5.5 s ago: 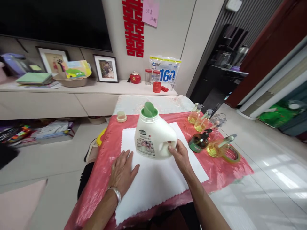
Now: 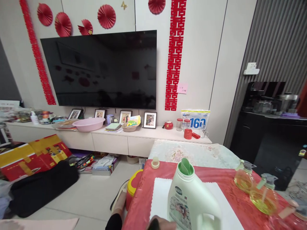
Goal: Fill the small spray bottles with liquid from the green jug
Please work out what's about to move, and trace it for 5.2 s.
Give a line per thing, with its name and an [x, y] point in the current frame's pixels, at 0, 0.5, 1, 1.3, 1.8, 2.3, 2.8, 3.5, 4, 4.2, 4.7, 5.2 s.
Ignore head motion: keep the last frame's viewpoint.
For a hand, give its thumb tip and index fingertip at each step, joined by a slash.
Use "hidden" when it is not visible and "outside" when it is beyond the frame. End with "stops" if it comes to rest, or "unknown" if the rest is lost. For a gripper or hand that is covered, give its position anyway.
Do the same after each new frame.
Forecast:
dark green bottle with green label: hidden hidden hidden [231, 190] [220, 179] [217, 176] [215, 173] [215, 171] stops
black pump head with tube: hidden [141, 206] [156, 226] stops
left hand: [138, 189]/[143, 181] [140, 207]/[142, 195] [161, 229]/[158, 220] outside/[158, 223] stops

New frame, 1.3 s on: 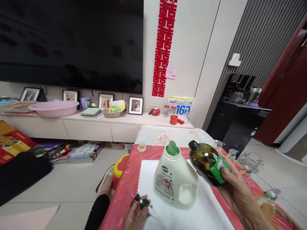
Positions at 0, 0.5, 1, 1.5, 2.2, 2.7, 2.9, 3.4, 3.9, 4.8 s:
dark green bottle with green label: [209, 164] [202, 157] [200, 154] [199, 152] [199, 150] [198, 149] stops
right hand: [223, 165]/[216, 152] [211, 156]/[206, 144] [207, 154]/[203, 140] [205, 153]/[202, 138] [203, 152]/[202, 137] [202, 151]/[201, 136] stops

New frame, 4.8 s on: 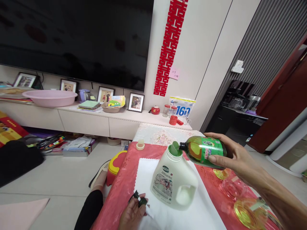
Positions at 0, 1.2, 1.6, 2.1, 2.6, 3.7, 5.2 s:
dark green bottle with green label: [204, 151] [203, 148] [203, 147] [202, 146] [201, 145] [195, 141] [201, 141]
right hand: [208, 154]/[205, 137] [207, 153]/[203, 132] [206, 153]/[202, 131] [204, 152]/[200, 130] [202, 151]/[199, 129] [198, 150]/[187, 126] [205, 152]/[193, 124]

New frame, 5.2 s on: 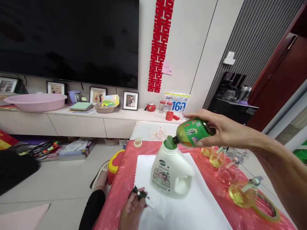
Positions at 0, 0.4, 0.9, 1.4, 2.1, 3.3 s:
dark green bottle with green label: [193, 133] [209, 202] [192, 220] [179, 224] outside outside
black pump head with tube: [141, 194] [135, 192] [136, 192] [152, 206] [148, 208] [149, 209]
left hand: [145, 197]/[142, 190] [141, 193]/[138, 189] [141, 194]/[139, 190] [158, 213]/[154, 198] [155, 215]/[153, 199] [160, 220]/[153, 205]
right hand: [197, 143]/[185, 118] [218, 218]/[212, 179] outside/[196, 199] outside/[186, 201] outside/[178, 209] outside/[175, 211]

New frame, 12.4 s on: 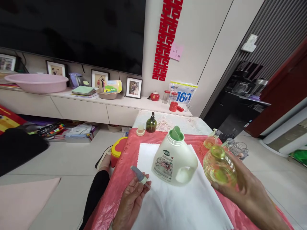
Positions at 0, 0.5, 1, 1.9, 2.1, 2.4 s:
ribbed yellow spray bottle: [220, 168] [202, 139] [197, 135] [195, 133] stops
right hand: [213, 176]/[221, 150] [204, 146]/[202, 127] [206, 140]/[197, 124] [209, 136]/[195, 120] stops

